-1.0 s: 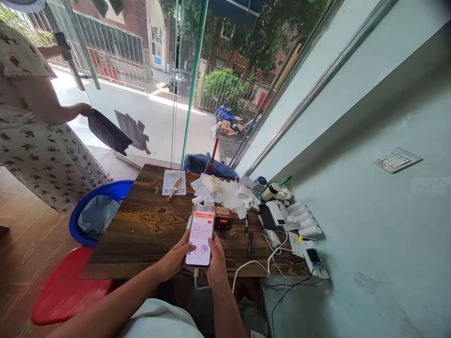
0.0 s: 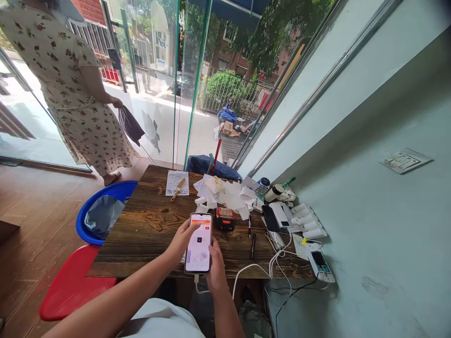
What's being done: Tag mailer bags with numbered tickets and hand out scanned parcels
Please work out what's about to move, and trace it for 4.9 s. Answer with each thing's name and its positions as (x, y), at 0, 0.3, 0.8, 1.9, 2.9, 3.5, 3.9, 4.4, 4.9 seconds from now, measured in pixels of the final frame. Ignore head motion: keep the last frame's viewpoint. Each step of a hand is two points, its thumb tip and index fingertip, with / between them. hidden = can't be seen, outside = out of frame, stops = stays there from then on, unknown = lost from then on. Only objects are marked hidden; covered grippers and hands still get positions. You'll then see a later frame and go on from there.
left hand: (202, 224)/(201, 223) (195, 232)/(200, 227) (192, 244)/(202, 226) (190, 248)/(204, 223) (196, 239)/(203, 222) (203, 223)/(202, 223) (192, 250)/(203, 225) (188, 259)/(202, 227) (194, 248)/(201, 227)
right hand: (208, 243)/(205, 235) (215, 239)/(206, 234) (215, 239)/(205, 234) (215, 237)/(206, 231) (215, 237)/(207, 231) (212, 238)/(206, 233) (214, 237)/(207, 231) (200, 250)/(206, 231) (199, 252)/(205, 231)

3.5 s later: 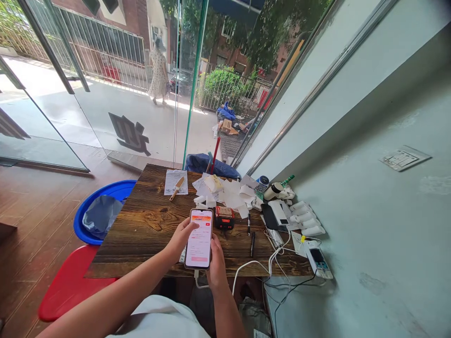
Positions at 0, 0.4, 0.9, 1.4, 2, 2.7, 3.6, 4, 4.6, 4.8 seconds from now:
smartphone: (199, 239) (201, 237) (201, 237) (200, 239) (200, 240) (197, 225) (187, 216) (178, 236) (172, 241) (170, 241)
white charging cable: (246, 263) (246, 263) (246, 263) (246, 263) (246, 263) (243, 257) (254, 250) (243, 243) stops
left hand: (202, 223)/(201, 223) (192, 249)/(202, 224) (187, 259)/(201, 226) (194, 247)/(200, 226) (195, 222)/(200, 224) (187, 221)/(196, 218) (176, 208)/(193, 207) (164, 229)/(176, 217) (160, 269)/(168, 223) (159, 271)/(166, 223)
right hand: (211, 238)/(205, 232) (213, 236)/(206, 230) (199, 250)/(205, 230) (198, 252)/(204, 231) (209, 244)/(207, 235) (199, 256)/(204, 253) (226, 215)/(231, 215) (189, 216)/(182, 213) (182, 225)/(176, 219) (177, 244)/(175, 225)

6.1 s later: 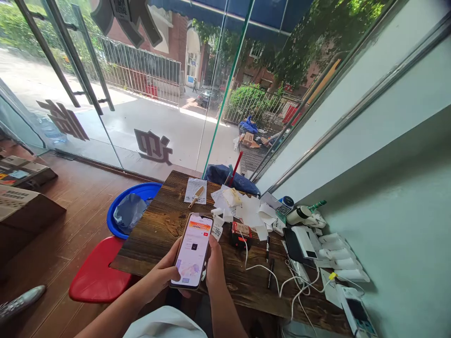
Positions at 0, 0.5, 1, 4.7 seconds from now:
smartphone: (192, 251) (119, 270) hidden hidden
left hand: (177, 280)/(187, 231) (99, 315)/(107, 256) unknown
right hand: (209, 234)/(199, 234) (124, 252)/(119, 252) unknown

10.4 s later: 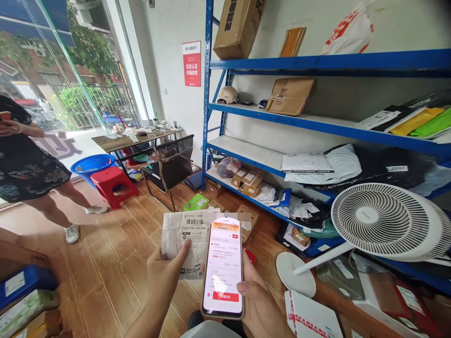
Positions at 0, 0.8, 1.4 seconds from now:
smartphone: (224, 267) (222, 265) (216, 264)
right hand: (236, 282)/(227, 239) (221, 296)/(223, 240) (213, 293)/(220, 238)

